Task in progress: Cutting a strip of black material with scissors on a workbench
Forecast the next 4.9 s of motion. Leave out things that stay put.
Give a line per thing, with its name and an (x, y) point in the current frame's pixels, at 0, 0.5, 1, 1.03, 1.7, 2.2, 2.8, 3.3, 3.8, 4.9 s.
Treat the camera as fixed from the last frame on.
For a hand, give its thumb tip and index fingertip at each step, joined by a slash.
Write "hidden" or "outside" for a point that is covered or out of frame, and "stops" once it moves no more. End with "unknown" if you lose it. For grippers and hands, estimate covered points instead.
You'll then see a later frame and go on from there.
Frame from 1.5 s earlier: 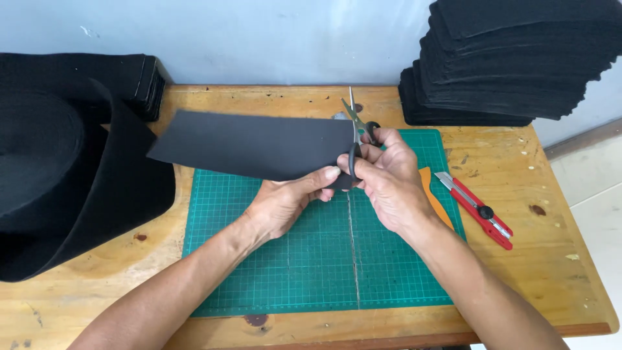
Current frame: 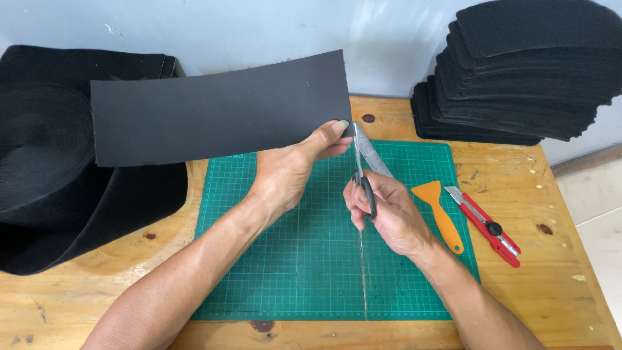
black rectangular strip of material: (225, 114) (227, 115) (231, 116) (231, 117) (238, 123) (243, 123) (255, 133) (294, 135) (297, 145) (278, 131)
black-handled scissors: (361, 175) (360, 176) (361, 175) (361, 175) (367, 167) (366, 169) (407, 151) (397, 147) (387, 150) (369, 170)
left hand: (347, 127)/(340, 126) (347, 128)/(340, 126) (350, 131)/(342, 132) (351, 131)/(343, 133) (359, 140)/(349, 139) (362, 138)/(352, 137) (361, 154)/(348, 145) (340, 132)/(320, 122) (351, 149)/(322, 153) (327, 125)/(308, 116)
right hand: (354, 192)/(356, 207) (351, 193)/(354, 205) (350, 191)/(356, 204) (351, 191)/(356, 204) (358, 186)/(358, 202) (356, 187)/(356, 201) (384, 165)/(380, 167) (373, 172)/(397, 152) (368, 178)/(387, 158) (362, 188)/(360, 199)

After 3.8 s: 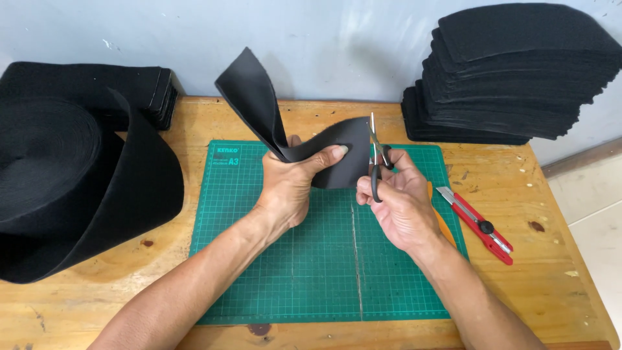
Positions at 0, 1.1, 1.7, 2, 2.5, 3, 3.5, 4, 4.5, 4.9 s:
black rectangular strip of material: (290, 151) (271, 138) (276, 142) (281, 145) (287, 148) (289, 149) (292, 150) (294, 151) (282, 146) (278, 144)
black-handled scissors: (376, 153) (359, 173) (362, 171) (364, 171) (366, 168) (367, 168) (370, 165) (371, 164) (366, 168) (362, 172)
left hand: (341, 153)/(313, 158) (317, 131)/(299, 122) (321, 139)/(303, 132) (326, 142)/(306, 139) (330, 146)/(311, 139) (334, 149)/(315, 133) (339, 151)/(316, 128) (341, 154)/(320, 135) (330, 146)/(309, 130) (327, 143)/(305, 126)
right hand: (359, 180)/(377, 161) (353, 190)/(352, 201) (355, 190)/(355, 201) (353, 187)/(355, 198) (352, 185)/(356, 197) (353, 186)/(354, 194) (357, 183)/(358, 193) (357, 181)/(361, 193) (359, 185)/(356, 192) (351, 187)/(354, 198)

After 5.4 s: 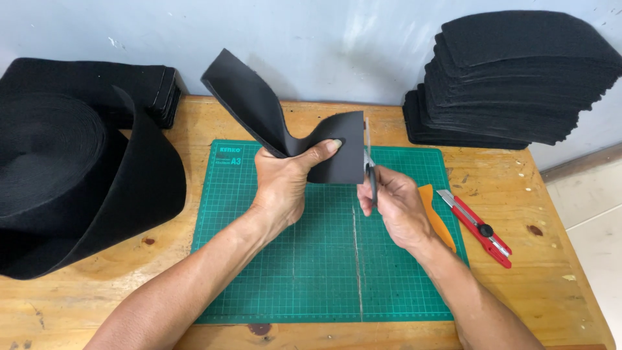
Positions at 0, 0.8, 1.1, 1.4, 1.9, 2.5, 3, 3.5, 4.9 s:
black rectangular strip of material: (289, 147) (315, 109) (273, 71) (270, 71) (272, 75) (273, 75) (275, 77) (278, 80) (298, 89)
black-handled scissors: (370, 166) (384, 159) (362, 178) (356, 181) stops
left hand: (337, 148)/(316, 130) (350, 166)/(336, 142) (319, 128)/(303, 109) (315, 126)/(298, 105) (317, 128)/(302, 111) (317, 128)/(302, 111) (318, 130)/(304, 111) (321, 134)/(308, 114) (335, 150)/(323, 127)
right hand: (361, 181)/(362, 194) (364, 177)/(374, 170) (358, 195)/(356, 205) (353, 199)/(351, 210) (350, 202)/(351, 213) (351, 201)/(354, 214) (352, 199)/(353, 213) (349, 200)/(353, 215) (348, 203)/(357, 215)

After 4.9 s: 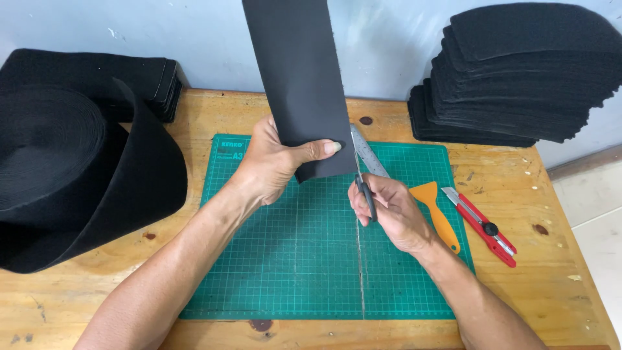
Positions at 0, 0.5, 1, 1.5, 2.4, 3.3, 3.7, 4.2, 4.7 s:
black rectangular strip of material: (302, 83) (307, 88) (308, 89) (303, 115) (296, 107) (305, 115) (305, 116) (306, 116) (310, 119)
black-handled scissors: (362, 178) (363, 177) (382, 165) (381, 170) (360, 182) stops
left hand: (340, 146)/(327, 121) (344, 151)/(332, 125) (349, 154)/(336, 130) (331, 137)/(319, 120) (324, 129)/(313, 113) (332, 137)/(323, 119) (334, 138)/(323, 118) (334, 140)/(323, 119) (339, 145)/(327, 123)
right hand: (352, 200)/(361, 212) (353, 195)/(359, 210) (368, 184)/(366, 180) (359, 193)/(371, 177) (351, 199)/(358, 210) stops

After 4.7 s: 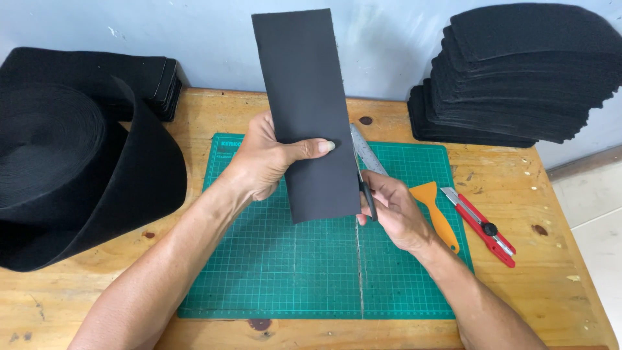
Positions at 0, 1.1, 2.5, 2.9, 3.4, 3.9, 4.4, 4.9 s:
black rectangular strip of material: (309, 119) (297, 107) (305, 144) (309, 145) (310, 147) (314, 152) (313, 149) (307, 142)
left hand: (338, 145)/(326, 122) (325, 131)/(312, 113) (327, 132)/(312, 117) (333, 134)/(318, 119) (333, 135)/(319, 122) (336, 141)/(323, 125) (337, 140)/(323, 125) (329, 132)/(314, 118)
right hand: (353, 200)/(361, 212) (349, 197)/(357, 214) (356, 191)/(349, 199) (353, 199)/(354, 208) stops

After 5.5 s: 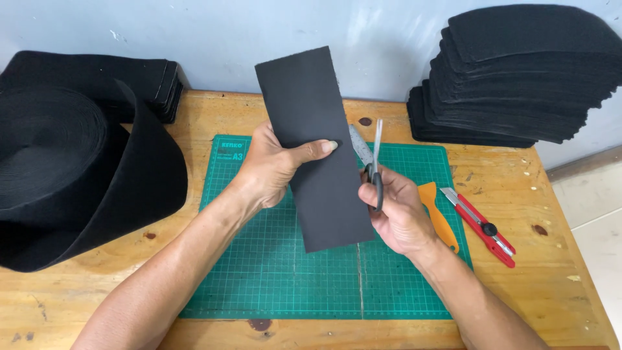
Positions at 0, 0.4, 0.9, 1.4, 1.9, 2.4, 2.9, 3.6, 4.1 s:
black rectangular strip of material: (316, 154) (308, 167) (309, 166) (309, 161) (312, 164) (314, 168) (317, 172) (321, 178) (322, 181)
black-handled scissors: (375, 167) (364, 179) (367, 173) (357, 182) (357, 184) (357, 182) (359, 181) stops
left hand: (340, 143)/(325, 130) (326, 129)/(309, 117) (327, 127)/(312, 117) (327, 121)/(308, 115) (327, 127)/(311, 116) (332, 134)/(315, 121) (337, 140)/(320, 127) (342, 145)/(326, 132) (344, 147)/(329, 133)
right hand: (357, 186)/(364, 191) (349, 204)/(357, 202) (363, 186)/(362, 202) (356, 193)/(357, 203) (353, 197)/(353, 206) (349, 198)/(351, 212) (350, 195)/(351, 210) (348, 193)/(354, 209) (349, 189)/(353, 208)

